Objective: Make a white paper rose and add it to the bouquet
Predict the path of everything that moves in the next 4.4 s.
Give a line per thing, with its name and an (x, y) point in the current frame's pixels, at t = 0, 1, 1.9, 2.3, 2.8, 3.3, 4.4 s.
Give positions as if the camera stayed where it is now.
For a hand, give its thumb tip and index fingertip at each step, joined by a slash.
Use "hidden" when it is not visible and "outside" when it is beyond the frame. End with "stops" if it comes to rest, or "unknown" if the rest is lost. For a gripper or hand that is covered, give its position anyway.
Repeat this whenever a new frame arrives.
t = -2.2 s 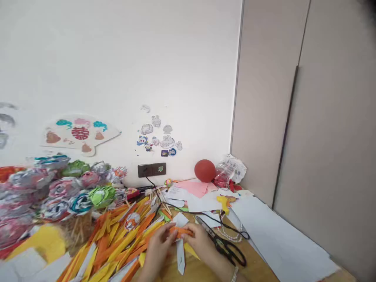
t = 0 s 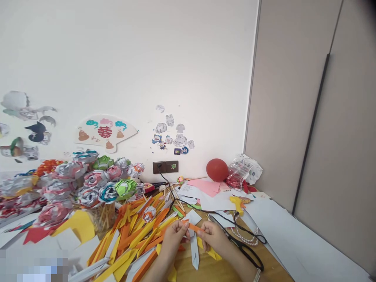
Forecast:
folded orange paper strip: (193, 227) (178, 224) stops
white and orange paper rose on a stick: (149, 213) (149, 214) (151, 210) (160, 207) (160, 210) (163, 201) (180, 229)
left hand: (189, 221)/(185, 232) (148, 218)/(149, 207) (152, 213)/(147, 204) (158, 205)/(161, 204) (161, 205)/(162, 203) (161, 205)/(158, 196) (195, 241)/(184, 211)
right hand: (196, 229)/(201, 236) (206, 240)/(200, 238) (206, 225)/(201, 210) (206, 221)/(204, 223) (206, 225)/(202, 227) (203, 224)/(205, 237) (199, 229)/(196, 232)

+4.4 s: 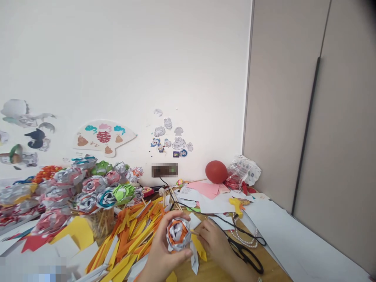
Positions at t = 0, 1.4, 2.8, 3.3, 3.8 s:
white and orange paper rose on a stick: (178, 233) (158, 213) (129, 218) (115, 221) (102, 224)
left hand: (192, 246)/(182, 215) (166, 209)/(169, 210) (143, 215)/(149, 219) unknown
right hand: (199, 233)/(195, 236) (196, 242)/(200, 248) (202, 236)/(194, 237) (202, 238)/(194, 240) (201, 241)/(195, 246)

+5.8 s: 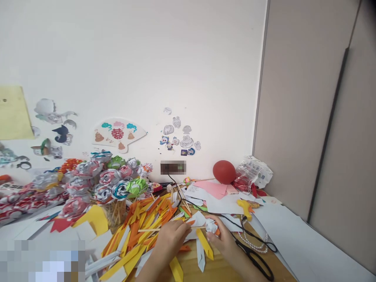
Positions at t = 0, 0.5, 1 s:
white and orange paper rose on a stick: (211, 226) (212, 226) (216, 204)
left hand: (188, 227)/(189, 228) (189, 227)/(189, 232) (180, 220)/(181, 213)
right hand: (208, 232)/(205, 218) (213, 231)/(208, 215) (216, 208)/(215, 197)

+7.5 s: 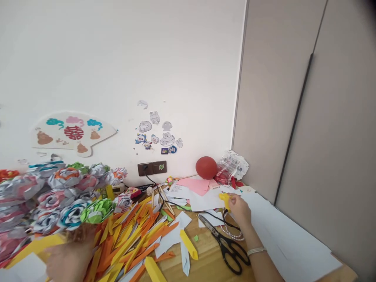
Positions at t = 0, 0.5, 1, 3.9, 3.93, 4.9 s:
yellow hot glue gun: (226, 199) (226, 201) (225, 201) (249, 184) (249, 184) (220, 201)
right hand: (231, 199)/(231, 200) (225, 206)/(228, 205) (226, 206)/(227, 205) (248, 193)/(251, 189) (248, 193)/(251, 189) (222, 209)/(220, 205)

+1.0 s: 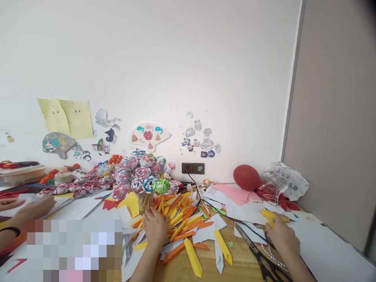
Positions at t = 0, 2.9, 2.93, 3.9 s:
yellow hot glue gun: (270, 216) (307, 203) (307, 203) (262, 213)
left hand: (164, 215)/(152, 208) (235, 200)/(239, 195) (235, 199)/(239, 195) (210, 191)/(210, 186)
right hand: (270, 222)/(272, 222) (305, 213)/(310, 209) (305, 213)/(310, 209) (264, 223)/(262, 218)

